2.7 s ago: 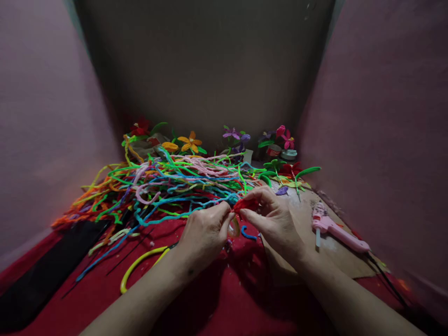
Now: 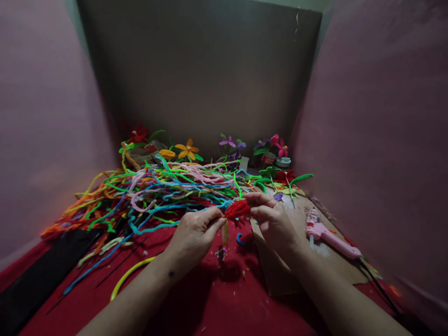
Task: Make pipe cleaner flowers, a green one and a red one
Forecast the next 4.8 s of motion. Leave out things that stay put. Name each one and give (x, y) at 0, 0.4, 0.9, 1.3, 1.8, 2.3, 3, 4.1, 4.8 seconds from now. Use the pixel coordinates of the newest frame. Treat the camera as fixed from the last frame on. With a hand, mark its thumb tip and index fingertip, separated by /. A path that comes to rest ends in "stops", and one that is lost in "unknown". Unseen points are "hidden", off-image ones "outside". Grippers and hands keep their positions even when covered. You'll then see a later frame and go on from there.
roll of clear yellowish tape: (225, 233) (226, 232) (240, 240) hidden hidden hidden hidden hidden hidden
left hand: (224, 221)/(223, 231) (223, 218)/(224, 226) (225, 221)/(228, 225) (229, 224)/(229, 230) (232, 216)/(229, 229) (232, 220)/(235, 235) (236, 225)/(232, 212) (239, 227)/(236, 235) (233, 220)/(233, 213)
right hand: (252, 214)/(247, 200) (238, 225)/(236, 207) (232, 235)/(230, 226) (233, 227)/(232, 225) (236, 220)/(232, 223) (238, 221)/(233, 227) (239, 216)/(239, 220) (237, 217)/(235, 219) (232, 225)/(235, 231)

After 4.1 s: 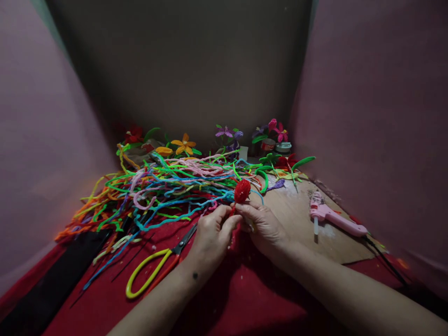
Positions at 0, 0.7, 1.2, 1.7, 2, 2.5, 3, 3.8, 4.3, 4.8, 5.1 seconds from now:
red pipe cleaner flower: (242, 192) (236, 197) (235, 199) (239, 195) (242, 194) (244, 194) (243, 191) (243, 192) (242, 190) (244, 191) (245, 192)
left hand: (240, 215)/(238, 223) (232, 209)/(232, 202) (202, 189)/(202, 200) (235, 209)/(233, 209) (238, 217)/(235, 212) (233, 214)/(237, 219) (238, 211)/(237, 216) (232, 212)/(236, 215) (238, 208)/(233, 217) (236, 207)/(239, 221) (238, 208)/(240, 220)
right hand: (237, 206)/(236, 208) (232, 214)/(236, 220) (232, 216)/(235, 220) unknown

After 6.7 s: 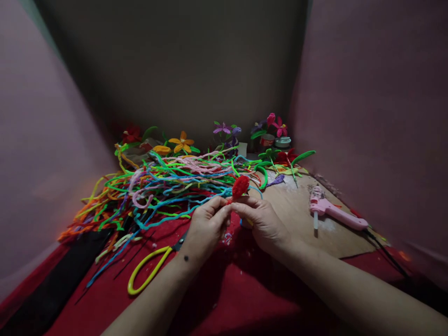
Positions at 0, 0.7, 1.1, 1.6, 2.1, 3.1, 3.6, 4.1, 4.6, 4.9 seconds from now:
left hand: (233, 205)/(229, 215) (241, 213)/(238, 212) (233, 211)/(235, 206) (232, 208)/(236, 210) (233, 206)/(232, 213) (229, 211)/(233, 216) (232, 204)/(233, 212) (230, 214)/(234, 220) (229, 207)/(229, 217) (232, 208)/(233, 219)
right hand: (231, 207)/(231, 209) (237, 201)/(234, 200) (237, 201)/(237, 204) (233, 204)/(232, 202) (233, 205)/(227, 200) (233, 203)/(231, 204) stops

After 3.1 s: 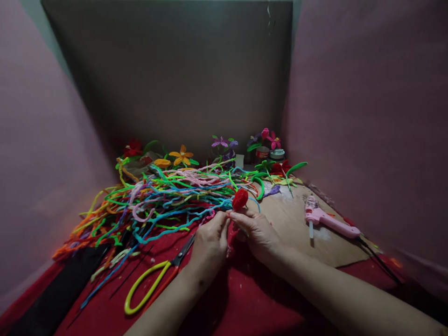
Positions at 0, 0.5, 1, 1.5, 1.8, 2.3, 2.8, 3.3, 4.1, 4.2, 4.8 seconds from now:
red pipe cleaner flower: (240, 200) (237, 195) (240, 200) (237, 196) (238, 196) (239, 199) (238, 199) (239, 198) (233, 194) (234, 194) (246, 190)
left hand: (227, 221)/(231, 226) (230, 214)/(232, 222) (229, 224)/(233, 230) (228, 217)/(228, 227) (231, 218)/(232, 229) (229, 221)/(233, 223) (232, 218)/(229, 227) (231, 220)/(236, 221) (228, 213)/(227, 225) (228, 215)/(229, 223) (237, 220)/(241, 221)
right hand: (231, 212)/(229, 214) (231, 214)/(226, 214) (231, 213)/(230, 215) (231, 217)/(227, 216) (231, 216)/(228, 216) (230, 214)/(231, 213) (231, 218)/(228, 212) (231, 219)/(228, 217) (230, 214)/(226, 212) (231, 215)/(227, 213) (241, 209)/(239, 209)

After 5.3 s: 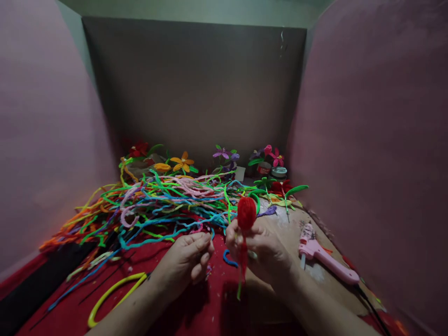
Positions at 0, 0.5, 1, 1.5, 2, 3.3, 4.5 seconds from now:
red pipe cleaner flower: (246, 215) (268, 247) (283, 242) (247, 208) (234, 237) (221, 252) (219, 246)
roll of clear yellowish tape: (252, 255) (251, 271) (264, 271) hidden hidden (251, 241) (248, 242)
left hand: (211, 235)/(214, 252) (216, 242)/(211, 251) (217, 242)/(212, 252) (219, 226)/(217, 208) (239, 258)/(239, 224) (209, 271)/(216, 262) (212, 258)/(220, 241)
right hand: (246, 241)/(238, 239) (278, 275)/(260, 287) (292, 273)/(288, 289) (239, 230)/(235, 229) (244, 239)/(234, 236) (240, 241)/(233, 239) (240, 239)/(232, 240)

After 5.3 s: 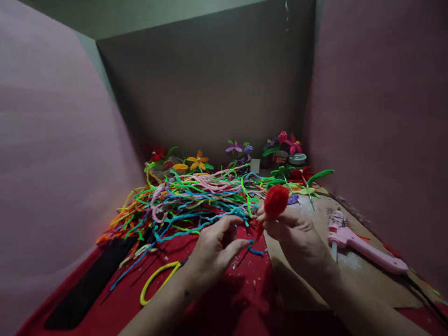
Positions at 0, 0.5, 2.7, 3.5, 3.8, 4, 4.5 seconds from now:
red pipe cleaner flower: (275, 202) (264, 207) (232, 204) (181, 226) (147, 241) (135, 244) (153, 245)
roll of clear yellowish tape: hidden hidden (225, 236) (172, 271) (135, 296) (123, 306) (138, 299)
left hand: (247, 240)/(245, 224) (257, 234)/(254, 225) (220, 224)/(227, 222) (163, 256)/(170, 248) (122, 283)/(127, 272) (111, 287)/(115, 277) (128, 284)/(138, 275)
right hand: (265, 224)/(260, 222) (255, 225)/(254, 221) (266, 333)/(250, 293) outside/(201, 289) outside/(177, 334) outside outside

